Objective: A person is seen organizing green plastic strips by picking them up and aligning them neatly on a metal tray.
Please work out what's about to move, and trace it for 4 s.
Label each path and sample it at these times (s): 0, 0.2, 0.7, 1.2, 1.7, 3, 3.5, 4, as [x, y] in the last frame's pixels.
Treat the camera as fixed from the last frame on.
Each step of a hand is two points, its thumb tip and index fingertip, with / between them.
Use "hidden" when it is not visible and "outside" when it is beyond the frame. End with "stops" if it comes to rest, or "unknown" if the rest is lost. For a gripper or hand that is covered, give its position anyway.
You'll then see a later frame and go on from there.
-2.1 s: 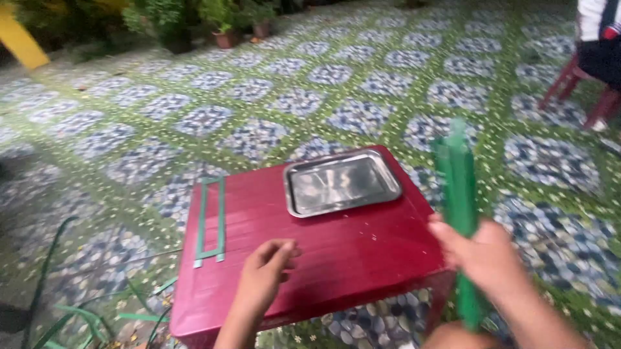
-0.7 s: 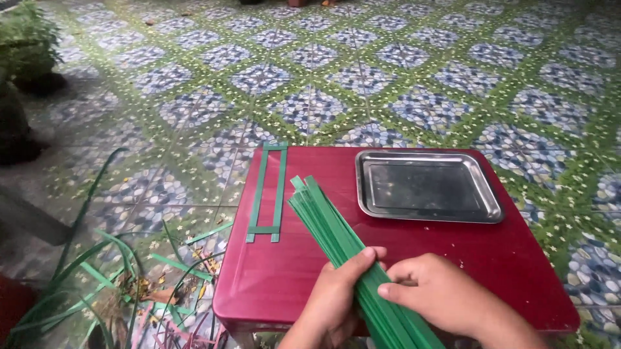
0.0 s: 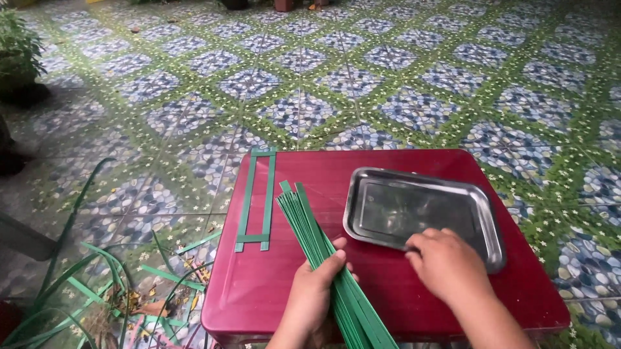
metal tray: [423, 217] [431, 232] [440, 240] [447, 243] stops
bundle of green plastic strips: [332, 269] [333, 273] [340, 274] [348, 274] [335, 259] [343, 264] [345, 266] [346, 268]
green plastic strip: hidden hidden hidden [374, 277] [402, 226] [446, 237] stops
green plastic strip: hidden hidden hidden hidden hidden [399, 245] [412, 256] [448, 253]
left hand: [343, 253]/[345, 240] [344, 254]/[343, 245] [354, 259]/[347, 263] [365, 272]/[358, 269] [358, 266]/[356, 250] [369, 274]/[367, 253] [370, 275]/[367, 255] [372, 275]/[372, 264]
right hand: [409, 255]/[409, 248] [391, 257]/[399, 249] [397, 277]/[411, 274] [368, 294]/[373, 306] [397, 262]/[395, 267] [402, 253]/[402, 267] [412, 251]/[406, 257] [379, 266]/[375, 274]

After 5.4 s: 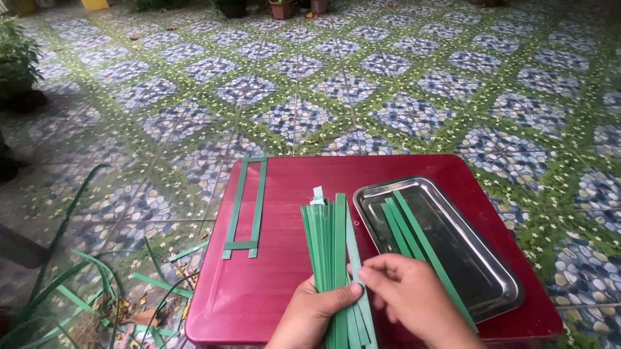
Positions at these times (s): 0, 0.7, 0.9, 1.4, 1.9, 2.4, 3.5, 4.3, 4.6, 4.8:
bundle of green plastic strips: [333, 279] [307, 279] [307, 279] [307, 275] [313, 275] [321, 278] [316, 279] stops
green plastic strip: [358, 273] [416, 275] [416, 275] hidden hidden hidden hidden hidden hidden hidden
green plastic strip: hidden [359, 300] [363, 300] [388, 275] [407, 258] hidden hidden hidden hidden hidden
short green plastic strip: hidden hidden hidden hidden [332, 278] [344, 277] stops
green plastic strip: hidden hidden hidden hidden hidden hidden [354, 263] [358, 277] stops
green plastic strip: hidden hidden hidden hidden hidden hidden hidden [328, 272] [339, 273] [349, 262]
left hand: [360, 288]/[360, 274] [327, 267]/[324, 249] [330, 267]/[326, 250] [329, 266]/[321, 262] [335, 270]/[327, 264] [345, 277]/[341, 271] [341, 271]/[340, 262] [338, 274]/[341, 264] [343, 273]/[342, 274] [337, 269]/[341, 265]
right hand: [361, 273]/[355, 277] [349, 310]/[361, 289] [365, 317]/[361, 284] [389, 276]/[392, 289] [408, 256]/[402, 255] [362, 271]/[357, 274] [356, 281]/[362, 293] [363, 269]/[359, 268] [343, 291]/[346, 302] [352, 280]/[353, 291]

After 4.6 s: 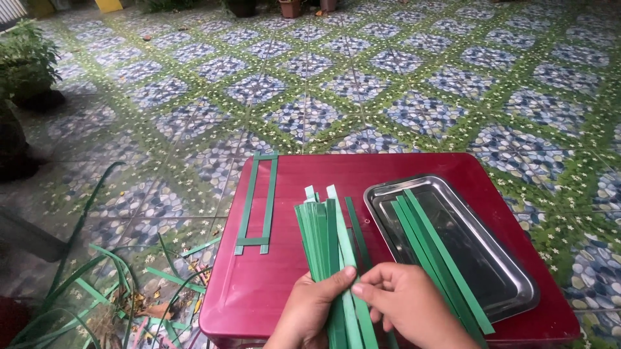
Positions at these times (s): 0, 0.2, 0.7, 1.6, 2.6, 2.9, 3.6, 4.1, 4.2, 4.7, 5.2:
bundle of green plastic strips: [329, 277] [327, 276] [328, 278] [325, 278] [319, 277] [320, 284] [326, 291] [334, 285] [333, 285] [327, 285] [358, 260]
green plastic strip: [350, 269] [360, 258] hidden hidden hidden hidden hidden hidden hidden hidden hidden
green plastic strip: hidden hidden [352, 276] [390, 264] hidden hidden hidden hidden hidden hidden hidden
green plastic strip: hidden hidden hidden [345, 271] [403, 248] [398, 257] [374, 282] [365, 279] [365, 279] [365, 279] hidden
left hand: [354, 269]/[353, 270] [349, 264]/[352, 261] [355, 271]/[355, 261] [352, 266]/[344, 264] [342, 258]/[336, 259] [344, 259]/[339, 266] [338, 254]/[336, 257] [353, 268]/[349, 256] [350, 268]/[350, 257] [330, 252]/[333, 272] [364, 271]/[357, 262]
right hand: [354, 287]/[357, 297] [363, 276]/[364, 287] [392, 262]/[398, 261] [388, 263]/[384, 266] [401, 252]/[399, 249] [399, 257]/[394, 250] [376, 270]/[373, 259] [358, 288]/[352, 299] [355, 291]/[358, 314] [328, 325]/[337, 304] [388, 303]/[388, 304]

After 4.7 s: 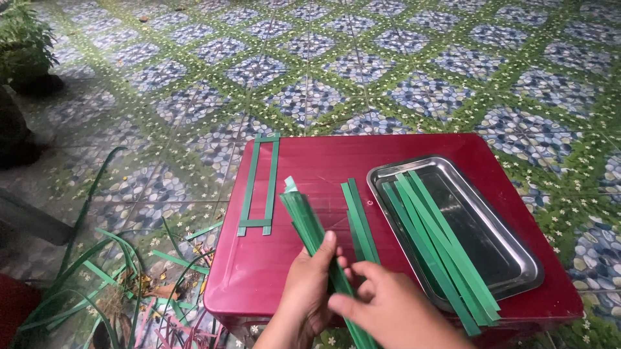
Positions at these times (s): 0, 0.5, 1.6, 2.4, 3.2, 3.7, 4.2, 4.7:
bundle of green plastic strips: [328, 264] [360, 240] [341, 255] stops
green plastic strip: hidden hidden [375, 261] [456, 242] stops
green plastic strip: hidden hidden hidden [362, 252] [373, 246] [434, 249] hidden hidden
green plastic strip: hidden hidden hidden hidden hidden [370, 267] [426, 241] hidden
left hand: [332, 231]/[335, 251] [366, 249]/[359, 242] [354, 245]/[362, 262] [364, 253]/[362, 257] [362, 251]/[365, 252] [358, 250]/[360, 249] [358, 249]/[363, 242] [361, 250]/[362, 243]
right hand: [329, 302]/[338, 282] [389, 282]/[389, 283] [375, 267]/[375, 277] [362, 270]/[363, 284] [368, 262]/[377, 280] [429, 229]/[438, 232] [425, 241]/[425, 247] [366, 278]/[369, 292]

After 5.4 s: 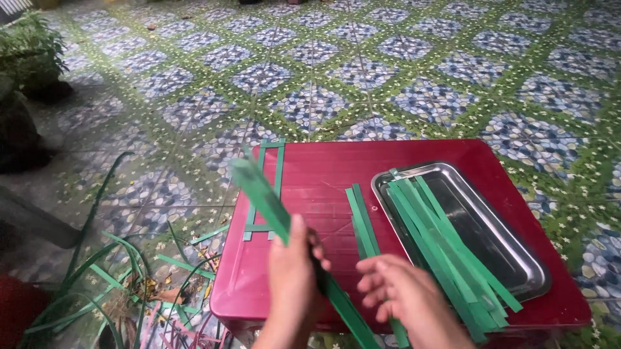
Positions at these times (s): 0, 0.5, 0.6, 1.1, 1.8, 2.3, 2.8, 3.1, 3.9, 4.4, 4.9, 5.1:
bundle of green plastic strips: [303, 254] [292, 236] [288, 243] [327, 253] [331, 259] [335, 259] [331, 262] [333, 261] [338, 262] [343, 258] [332, 260] [328, 260]
green plastic strip: hidden hidden hidden [341, 251] [419, 234] hidden hidden hidden hidden hidden hidden hidden
green plastic strip: hidden hidden hidden hidden hidden [367, 257] [458, 245] [502, 242] stops
green plastic strip: hidden hidden hidden hidden hidden hidden [339, 258] [358, 262] hidden hidden hidden hidden
green plastic strip: hidden hidden hidden hidden hidden hidden hidden hidden [353, 264] [383, 260] [398, 260] [394, 257]
left hand: [296, 217]/[311, 240] [323, 237]/[331, 244] [305, 230]/[315, 253] [340, 238]/[351, 226] [350, 243]/[353, 235] [368, 254]/[368, 248] [350, 249]/[360, 241] [363, 251]/[365, 243] [355, 248]/[358, 253] [362, 249]/[371, 254] [351, 242]/[355, 253] [346, 240]/[343, 253]
right hand: [381, 265]/[355, 274] [384, 270]/[355, 272] [375, 277]/[348, 270] [368, 280]/[367, 289] [432, 248]/[426, 251] [368, 282]/[365, 288] [463, 252]/[467, 266] [371, 275]/[372, 284] [408, 246]/[404, 245] [380, 264]/[376, 277] [396, 249]/[389, 255] [394, 251]/[387, 252]

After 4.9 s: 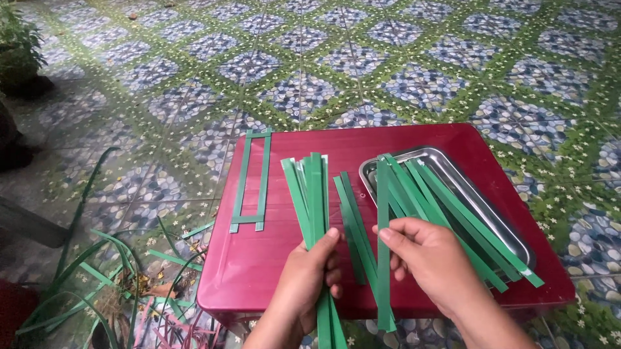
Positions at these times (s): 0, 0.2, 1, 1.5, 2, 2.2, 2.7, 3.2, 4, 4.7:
metal tray: [446, 217] [446, 217] [446, 217] [452, 203] stops
green plastic strip: [383, 244] [380, 241] [378, 251] [386, 226] [388, 243] [387, 244] [385, 245] [385, 245] [378, 243] [378, 243]
left hand: [336, 228]/[340, 239] [330, 227]/[328, 240] [318, 231]/[335, 230] [319, 238]/[335, 232] [318, 237]/[334, 228] [320, 239]/[335, 229] [319, 239]/[334, 228] [319, 238]/[334, 228] [329, 244]/[338, 224] [354, 241]/[353, 254]
right hand: [382, 233]/[375, 239] [379, 236]/[373, 237] [377, 244]/[375, 230] [388, 221]/[388, 206] [388, 235]/[386, 220] [387, 236]/[384, 221] [386, 236]/[382, 221] [385, 235]/[383, 220] [391, 235]/[386, 216] [348, 267]/[356, 272]

